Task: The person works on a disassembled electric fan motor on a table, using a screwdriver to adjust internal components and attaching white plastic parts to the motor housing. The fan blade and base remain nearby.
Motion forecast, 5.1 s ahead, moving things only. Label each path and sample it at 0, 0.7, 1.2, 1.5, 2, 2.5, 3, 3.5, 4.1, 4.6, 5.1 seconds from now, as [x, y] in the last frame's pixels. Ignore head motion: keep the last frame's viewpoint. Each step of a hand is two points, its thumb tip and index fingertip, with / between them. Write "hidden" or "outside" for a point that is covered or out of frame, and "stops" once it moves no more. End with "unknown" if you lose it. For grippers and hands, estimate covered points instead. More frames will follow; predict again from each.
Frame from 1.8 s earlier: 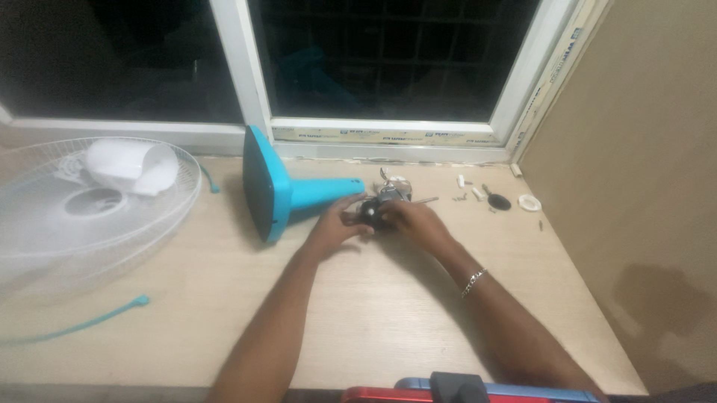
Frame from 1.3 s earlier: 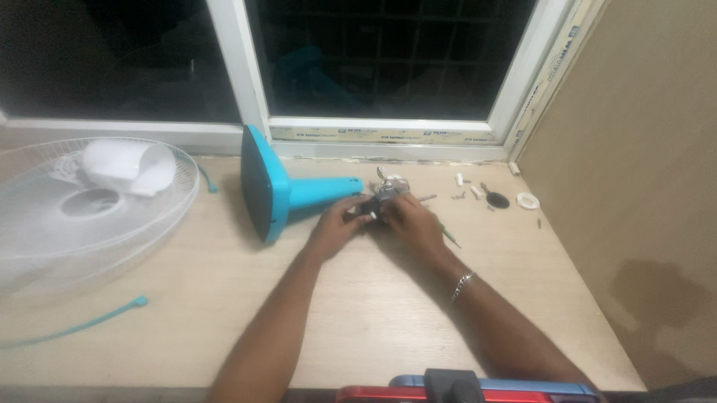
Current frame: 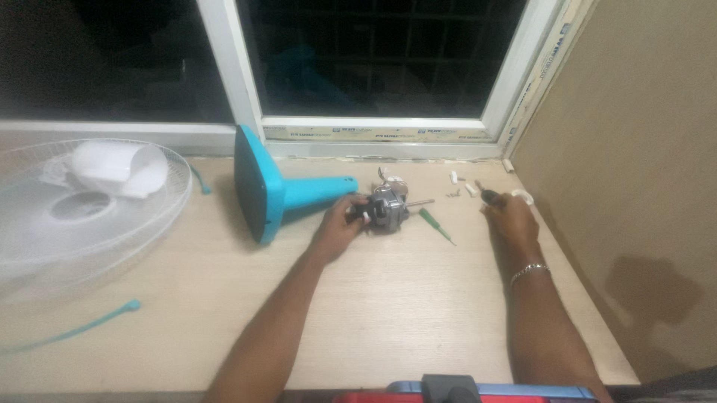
right hand: [484, 207]/[489, 203] [488, 216]/[486, 210] [484, 216]/[484, 215] [487, 220]/[487, 219] [475, 194]/[467, 200] [398, 215]/[395, 210] [369, 232]/[370, 218] [381, 216]/[378, 209] [386, 212]/[381, 203] [379, 214]/[378, 207] [366, 234]/[367, 217]

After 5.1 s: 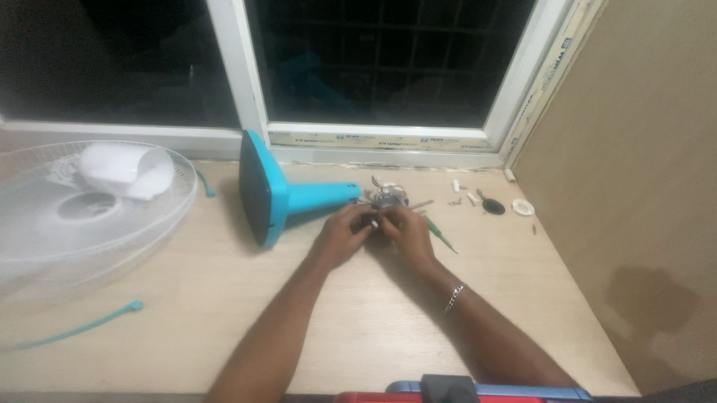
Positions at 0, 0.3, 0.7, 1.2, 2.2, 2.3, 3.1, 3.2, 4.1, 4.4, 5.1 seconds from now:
right hand: [370, 239]/[370, 222] [373, 244]/[372, 231] [405, 243]/[401, 238] [442, 318]/[431, 293] [427, 279]/[430, 279] [431, 286]/[426, 279] [405, 274]/[398, 269] [395, 259]/[391, 254] [392, 223]/[386, 215] [386, 226]/[381, 217] [382, 224]/[378, 218]

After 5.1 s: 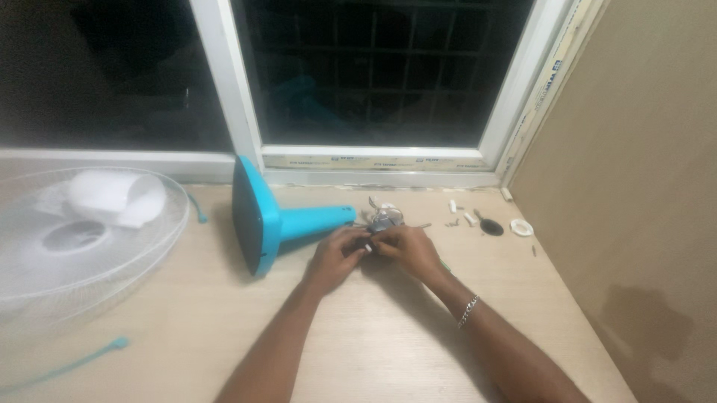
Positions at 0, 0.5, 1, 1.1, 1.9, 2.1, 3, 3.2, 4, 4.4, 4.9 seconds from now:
green screwdriver: [433, 266] [433, 266] [433, 266] [433, 266] [436, 242] [458, 215] [400, 270] [401, 271] [397, 264] [395, 259] hidden
right hand: [378, 247]/[373, 240] [378, 246]/[377, 237] [376, 241]/[378, 233] [377, 242]/[380, 233] [431, 246]/[432, 243] [451, 210]/[450, 211] [388, 262]/[391, 255] [386, 261]/[390, 255] [395, 251]/[386, 244] [396, 255]/[388, 249] [392, 265]/[384, 261]

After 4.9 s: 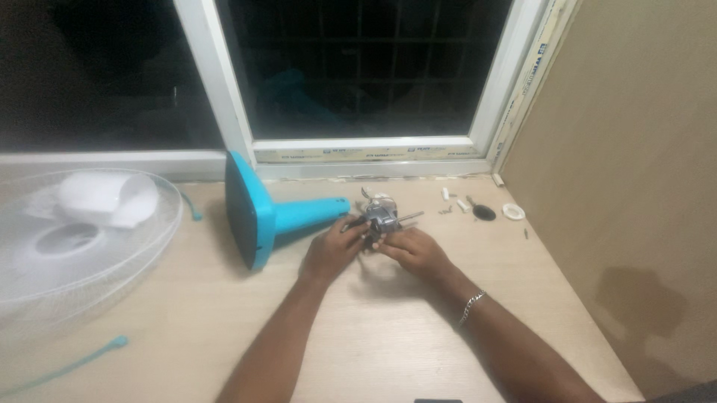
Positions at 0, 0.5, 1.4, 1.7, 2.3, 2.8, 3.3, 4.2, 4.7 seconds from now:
right hand: [385, 253]/[377, 250] [385, 258]/[374, 254] [380, 242]/[392, 232] [379, 239]/[396, 233] [383, 238]/[395, 237] [382, 241]/[386, 234] stops

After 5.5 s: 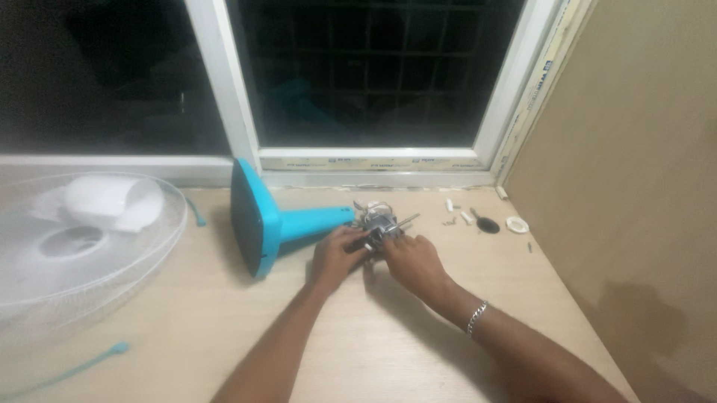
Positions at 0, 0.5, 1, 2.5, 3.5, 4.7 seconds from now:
right hand: [390, 249]/[387, 242] [386, 242]/[375, 255] [386, 249]/[385, 244] [470, 227]/[479, 224] [474, 232]/[474, 229] [378, 243]/[373, 239]

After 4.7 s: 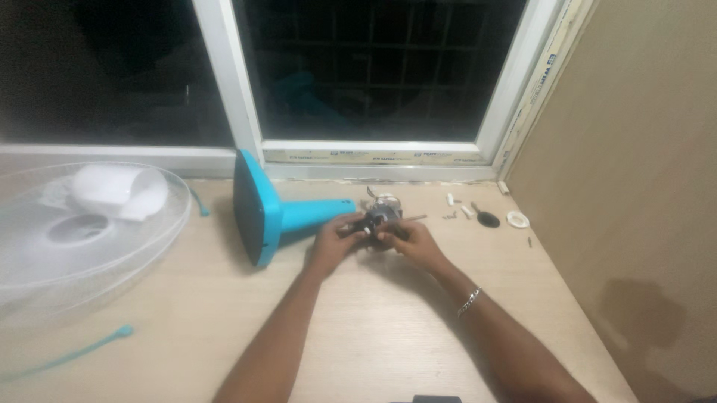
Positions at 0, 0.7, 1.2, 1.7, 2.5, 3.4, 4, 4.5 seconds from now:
green screwdriver: hidden [380, 242] [378, 243] [378, 242] [383, 239] [396, 244] [386, 265] [377, 257]
right hand: [381, 237]/[376, 232] [368, 244]/[363, 241] [365, 247]/[365, 244] [362, 245]/[369, 241] [374, 251]/[369, 226] [380, 248]/[382, 235] [375, 266]/[390, 268] [372, 269]/[378, 264]

